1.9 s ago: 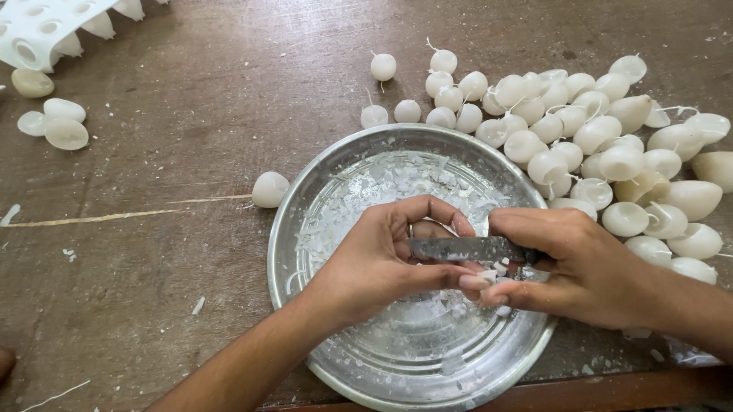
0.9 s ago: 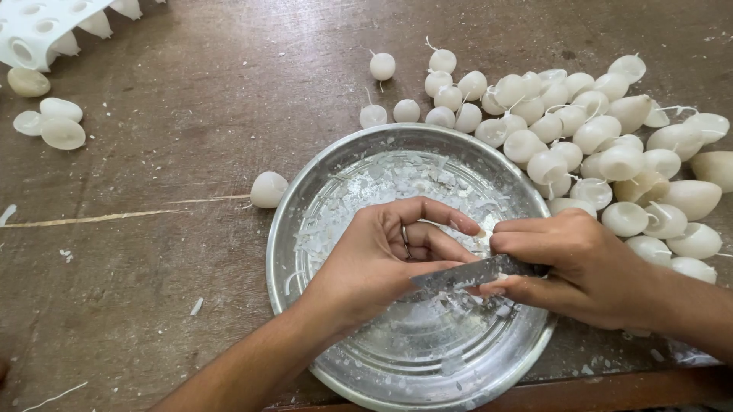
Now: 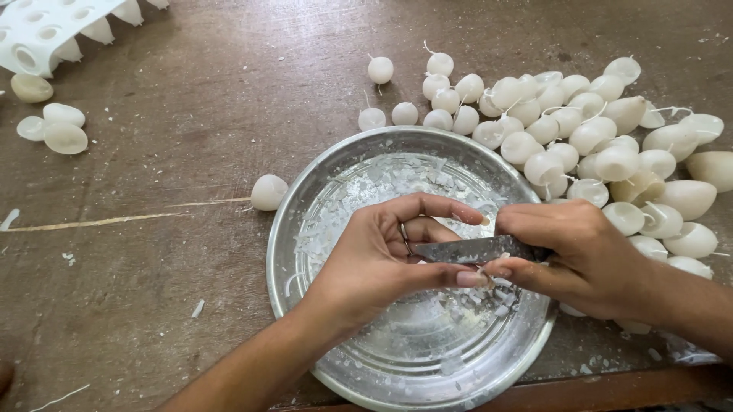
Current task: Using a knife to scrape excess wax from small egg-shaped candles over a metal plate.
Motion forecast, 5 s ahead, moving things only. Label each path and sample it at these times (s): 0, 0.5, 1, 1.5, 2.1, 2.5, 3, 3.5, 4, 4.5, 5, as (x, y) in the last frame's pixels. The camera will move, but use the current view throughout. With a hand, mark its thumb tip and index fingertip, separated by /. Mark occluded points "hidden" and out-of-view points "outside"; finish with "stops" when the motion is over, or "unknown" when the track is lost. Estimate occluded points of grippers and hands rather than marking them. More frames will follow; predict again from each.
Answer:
small knife with dark blade: (488, 250) (488, 246) (483, 243) (478, 235) (478, 244) (479, 262) (478, 277) (483, 261) (481, 256) (480, 249) (486, 231)
left hand: (469, 276)/(478, 217) (473, 275)/(480, 212) (464, 265)/(475, 214) (367, 246)/(373, 218) (352, 257)/(348, 251) (470, 291)/(476, 269) (463, 273)/(468, 246) (469, 281)/(482, 228) (448, 281)/(473, 228) (442, 282)/(473, 228) (361, 235)/(392, 169)
right hand: (494, 275)/(521, 260) (492, 273)/(516, 240) (492, 267)/(524, 249) (472, 260)/(495, 241) (482, 274)/(488, 234) (481, 312)/(503, 260) (482, 300)/(502, 279) (484, 291)/(490, 270) (484, 278)/(497, 259) (484, 276)/(510, 247) (480, 257)/(499, 240)

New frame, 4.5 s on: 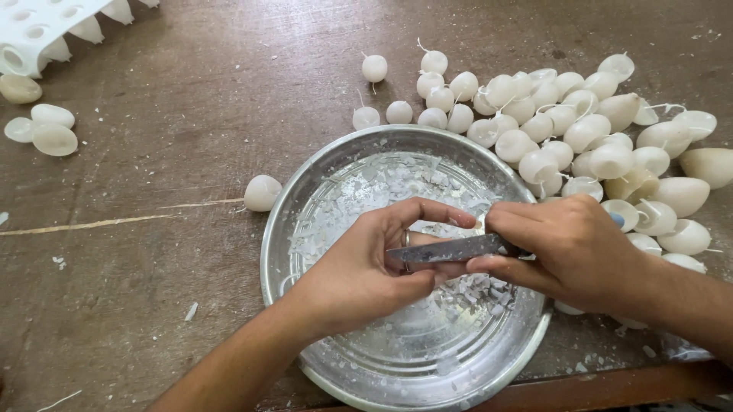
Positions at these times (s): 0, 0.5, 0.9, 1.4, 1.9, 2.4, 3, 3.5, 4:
small knife with dark blade: (474, 246) (480, 228) (470, 242) (471, 242) (486, 256) (487, 253) (493, 249) (491, 257) (495, 249)
small white wax piece: hidden hidden hidden (388, 237) (480, 275) (488, 280) (483, 269) (486, 270) (496, 265)
left hand: (436, 280)/(466, 225) (354, 234)/(385, 167) (347, 276)/(363, 246) (380, 242)/(382, 233) (459, 269)/(457, 240) (461, 292)/(486, 198) (460, 271)/(471, 223) (467, 261)/(472, 260) (475, 269)/(474, 273)
right hand: (478, 273)/(504, 244) (474, 254)/(493, 237) (479, 252)/(457, 216) (467, 265)/(461, 229) (477, 309)/(491, 273) (485, 306)/(498, 263) (484, 285)/(488, 254) (484, 285)/(499, 260) (485, 295)/(513, 246)

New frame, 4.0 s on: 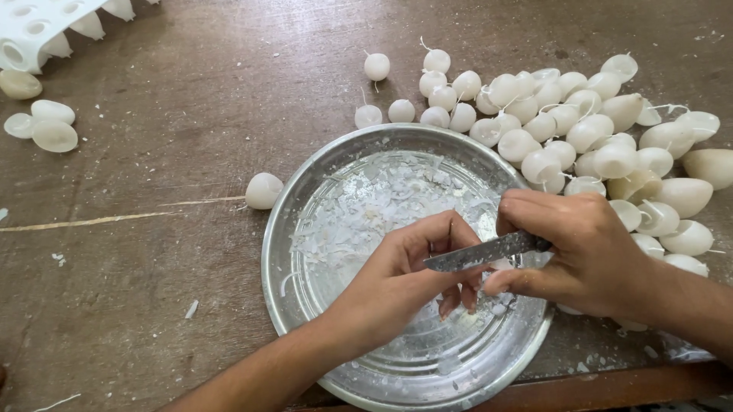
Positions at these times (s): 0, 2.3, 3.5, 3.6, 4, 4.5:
small knife with dark blade: (497, 248) (473, 246) (466, 249) (470, 239) (470, 235) (474, 231)
right hand: (487, 294)/(515, 246) (473, 273)/(486, 240) (477, 279)/(488, 241) (478, 275)/(488, 235) (471, 247)/(482, 231) (482, 240)/(489, 227)

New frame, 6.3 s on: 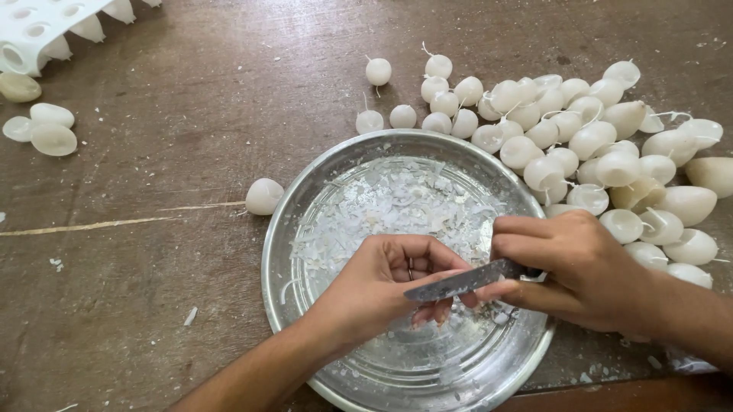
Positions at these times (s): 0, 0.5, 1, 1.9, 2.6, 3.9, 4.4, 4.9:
small knife with dark blade: (481, 276) (477, 271) (477, 273) (476, 266) (473, 267) (492, 234) (485, 240) (498, 257)
small white wax piece: hidden hidden hidden hidden hidden hidden (477, 263) (495, 274)
left hand: (461, 279)/(470, 279) (469, 292)/(469, 289) (460, 291)/(474, 280) (464, 303)/(478, 291) (450, 313)/(469, 293) (381, 225)/(404, 208) (452, 266)/(457, 255) (468, 280)/(471, 251)
right hand: (486, 303)/(507, 271) (480, 312)/(497, 265) (483, 295)/(513, 273) (480, 295)/(510, 253) (480, 288)/(512, 260) (534, 249)/(507, 224) (485, 286)/(495, 240) (497, 287)/(503, 267)

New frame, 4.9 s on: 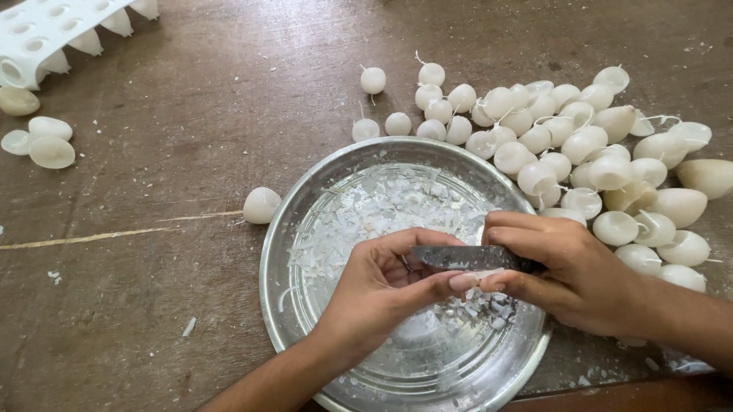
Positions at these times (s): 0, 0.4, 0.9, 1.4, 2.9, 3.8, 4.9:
small knife with dark blade: (488, 257) (482, 273) (491, 277) (484, 284) (474, 273) (485, 235) (485, 239)
small white wax piece: (486, 275) (478, 288) (485, 291) (480, 299) hidden hidden hidden
left hand: (459, 282)/(462, 253) (453, 289)/(466, 272) (459, 287)/(469, 277) (464, 297)/(474, 284) (434, 310)/(473, 283) (419, 244)/(416, 227) (422, 260)/(420, 248)
right hand: (487, 287)/(494, 268) (485, 300)/(505, 287) (489, 327)/(502, 274) (486, 313)/(508, 289) (477, 297)/(496, 263) (511, 236)/(502, 225) (512, 236)/(498, 232)

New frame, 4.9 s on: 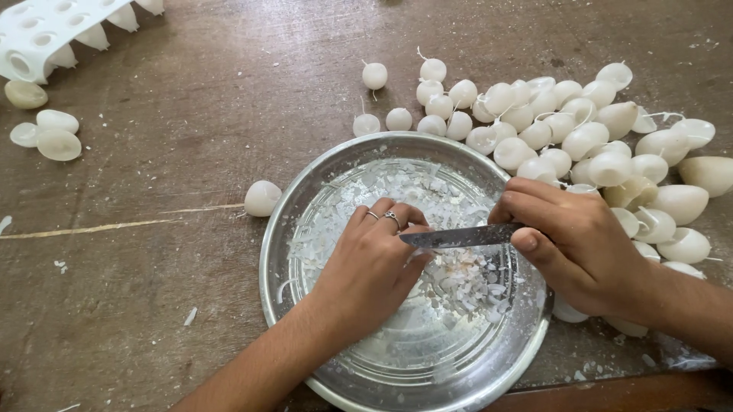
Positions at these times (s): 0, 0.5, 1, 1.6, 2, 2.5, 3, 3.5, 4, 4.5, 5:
small knife with dark blade: (488, 235) (476, 238) (480, 265) (488, 269) (483, 266) (486, 288) (488, 242) (484, 250) (485, 241) (493, 224) (600, 209)
small white wax piece: hidden (467, 260) (478, 281) (477, 281) (488, 286) (484, 296) hidden hidden hidden hidden hidden
left hand: (424, 255)/(423, 244) (447, 265)/(448, 254) (453, 290)/(466, 271) (455, 274)/(466, 273) (469, 296)/(473, 295) (461, 299)/(473, 287) (383, 263)/(390, 239) (400, 266)/(393, 251) (392, 257)/(390, 238) (403, 263)/(395, 233) (409, 236)/(414, 221)
right hand: (516, 231)/(502, 228) (479, 279)/(494, 241) (484, 297)/(493, 265) (488, 300)/(511, 267) (488, 316)/(508, 270) (490, 312)/(510, 297) (482, 271)/(486, 259) (484, 276)/(491, 260) (499, 258)/(492, 250) (488, 250)/(493, 241) (606, 245)/(594, 224)

